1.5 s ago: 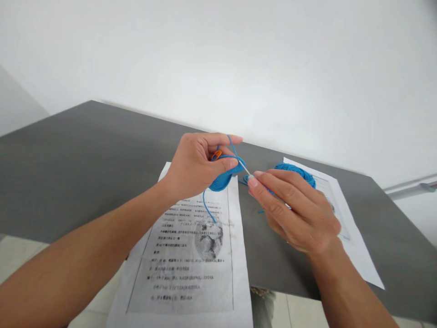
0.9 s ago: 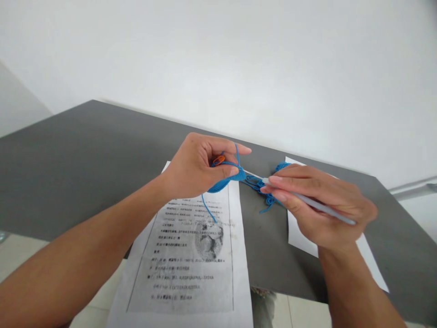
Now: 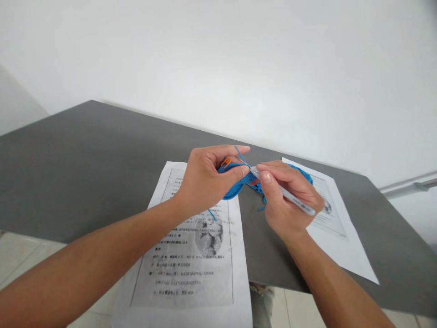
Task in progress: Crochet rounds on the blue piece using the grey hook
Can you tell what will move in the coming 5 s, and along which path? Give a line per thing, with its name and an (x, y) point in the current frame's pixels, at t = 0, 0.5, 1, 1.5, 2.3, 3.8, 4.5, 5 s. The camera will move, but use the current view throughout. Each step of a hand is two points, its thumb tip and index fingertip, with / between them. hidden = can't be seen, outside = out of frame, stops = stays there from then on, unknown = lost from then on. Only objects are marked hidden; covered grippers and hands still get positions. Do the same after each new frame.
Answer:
grey crochet hook: (278, 188) (264, 190) (267, 192) (280, 189) (289, 194) (286, 177) (275, 175) (276, 178)
left hand: (249, 169)/(251, 161) (252, 169)/(248, 146) (254, 167)/(253, 144) (248, 169)/(249, 147) (246, 173)/(249, 158) (249, 174)/(246, 166) (256, 179)/(252, 173) (257, 180)/(251, 150)
right hand: (260, 172)/(256, 171) (249, 180)/(245, 170) (248, 189)/(259, 172) (261, 187)/(268, 175) (265, 191)/(272, 181) (287, 172)/(277, 173) (275, 171)/(271, 165) (271, 179)/(270, 168)

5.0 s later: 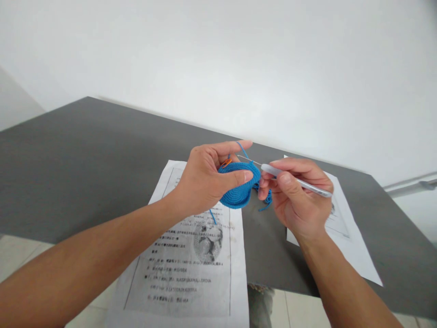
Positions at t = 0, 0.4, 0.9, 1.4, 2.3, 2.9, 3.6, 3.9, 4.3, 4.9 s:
blue crochet piece: (238, 189) (237, 190) (236, 189) (235, 184) (232, 169) (242, 185) (238, 189) (235, 183) (227, 179) (224, 181)
grey crochet hook: (284, 176) (294, 180) (301, 184) (301, 188) (297, 195) (285, 189) (270, 203) (275, 199) (271, 195) (295, 189)
left hand: (261, 178)/(254, 146) (258, 180)/(256, 148) (256, 177)/(254, 147) (249, 171)/(253, 145) (237, 164)/(257, 150) (257, 168)/(259, 146) (265, 175)/(260, 145) (261, 171)/(254, 142) (247, 165)/(248, 148) (238, 170)/(246, 162)
right hand: (278, 177)/(276, 165) (286, 182)/(284, 170) (289, 183)/(289, 174) (277, 183)/(284, 174) (268, 182)/(272, 176) (260, 181)/(268, 170) (249, 196)/(256, 182) (255, 193)/(257, 182) (260, 195)/(251, 188) (277, 183)/(278, 177)

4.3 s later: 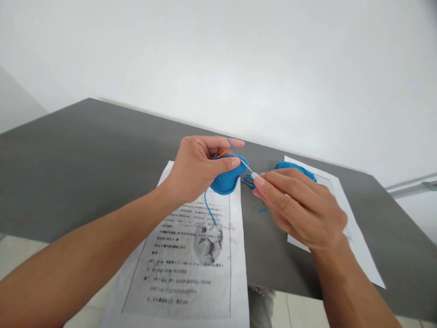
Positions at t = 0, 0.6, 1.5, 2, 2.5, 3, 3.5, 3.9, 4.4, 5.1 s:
blue crochet piece: (226, 178) (223, 180) (233, 177) (230, 177) (225, 178) (220, 180) (218, 185) (217, 186) (219, 191) (237, 186)
grey crochet hook: (270, 193) (294, 187) (271, 187) (272, 187) (291, 187) (292, 191) (298, 193) (295, 197) (304, 187) (284, 172)
left hand: (246, 164)/(247, 146) (237, 169)/(246, 161) (253, 161)/(252, 146) (264, 153)/(257, 134) (248, 161)/(250, 143) (244, 168)/(244, 156) (242, 175)/(242, 164) (237, 176)/(240, 167) (242, 181)/(246, 172) (265, 179)/(252, 171)
right hand: (259, 194)/(250, 186) (276, 181)/(277, 175) (256, 175)/(256, 168) (252, 183)/(258, 167) (263, 186)/(274, 170) (265, 191)/(273, 180) (272, 190)/(277, 179) (267, 195)/(265, 191) (292, 182)/(287, 177) (277, 168)/(274, 160)

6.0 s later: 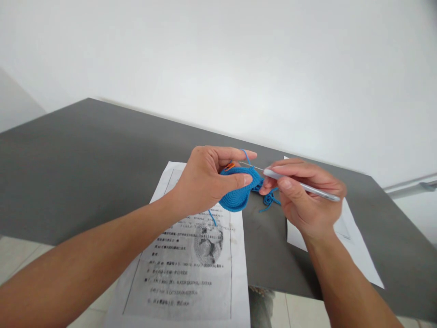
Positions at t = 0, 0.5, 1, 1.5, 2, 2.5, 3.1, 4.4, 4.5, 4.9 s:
blue crochet piece: (238, 191) (235, 191) (234, 184) (231, 170) (239, 180) (235, 183) (238, 180) (237, 184) (237, 184) (233, 182)
grey crochet hook: (290, 181) (299, 186) (298, 190) (286, 194) (280, 189) (277, 193) (283, 186) (270, 198) stops
left hand: (258, 181)/(257, 157) (255, 180)/(256, 161) (247, 172)/(254, 153) (243, 163)/(251, 150) (252, 167)/(259, 153) (237, 165)/(256, 158) (253, 165)/(255, 144) (260, 163)/(255, 141) (259, 165)/(255, 139) (255, 170)/(249, 143)
right hand: (277, 180)/(279, 171) (282, 183)/(283, 176) (273, 184)/(278, 174) (260, 184)/(263, 176) (258, 178)/(262, 166) (255, 186)/(260, 170) (264, 174)/(264, 166) (250, 193)/(258, 174) (251, 193)/(261, 174) (257, 191)/(253, 182)

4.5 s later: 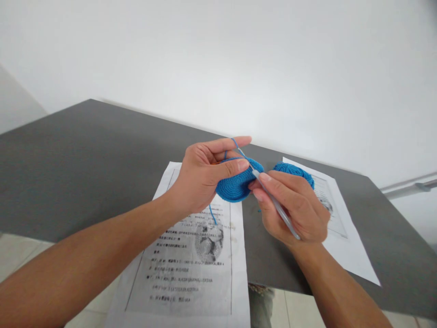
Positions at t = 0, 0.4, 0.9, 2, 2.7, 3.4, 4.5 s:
blue crochet piece: (237, 182) (233, 181) (225, 179) (233, 183) (229, 179) (232, 179) (237, 178)
grey crochet hook: (270, 196) (269, 197) (263, 188) (276, 180) (258, 189) (277, 189) (261, 194)
left hand: (257, 165)/(254, 141) (254, 169)/(248, 145) (236, 166)/(245, 156) (248, 168)/(253, 154) (251, 160)/(248, 147) (258, 165)/(254, 144) (261, 159)/(258, 129)
right hand: (250, 191)/(259, 173) (255, 190)/(251, 180) (257, 197)/(248, 194) (263, 171)/(260, 165) (245, 183)/(246, 170) (260, 185)/(268, 168) (245, 187)/(247, 168)

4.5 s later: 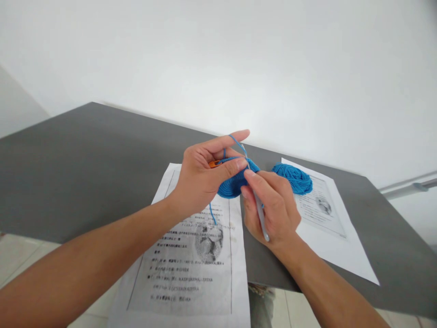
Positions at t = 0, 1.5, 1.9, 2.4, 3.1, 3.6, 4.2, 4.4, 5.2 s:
blue crochet piece: (234, 181) (222, 187) (220, 189) (219, 192) (232, 189) (235, 189) (235, 193) (235, 193) (233, 190)
grey crochet hook: (257, 196) (285, 196) (290, 196) (295, 197) (272, 180) (275, 179) (283, 186) (288, 188) (289, 194)
left hand: (256, 163)/(253, 134) (246, 175)/(250, 160) (242, 179)/(249, 166) (240, 181)/(242, 173) (246, 178)/(252, 158) (249, 180)/(251, 153) (250, 185)/(254, 154) (249, 184)/(252, 154) (244, 180)/(253, 156)
right hand: (242, 189)/(243, 172) (262, 196)/(265, 183) (270, 197)/(269, 184) (273, 197)/(272, 185) (267, 174)/(259, 170) (273, 174)/(265, 169) (273, 182)/(267, 175) (277, 183)/(272, 176) (267, 189)/(266, 180)

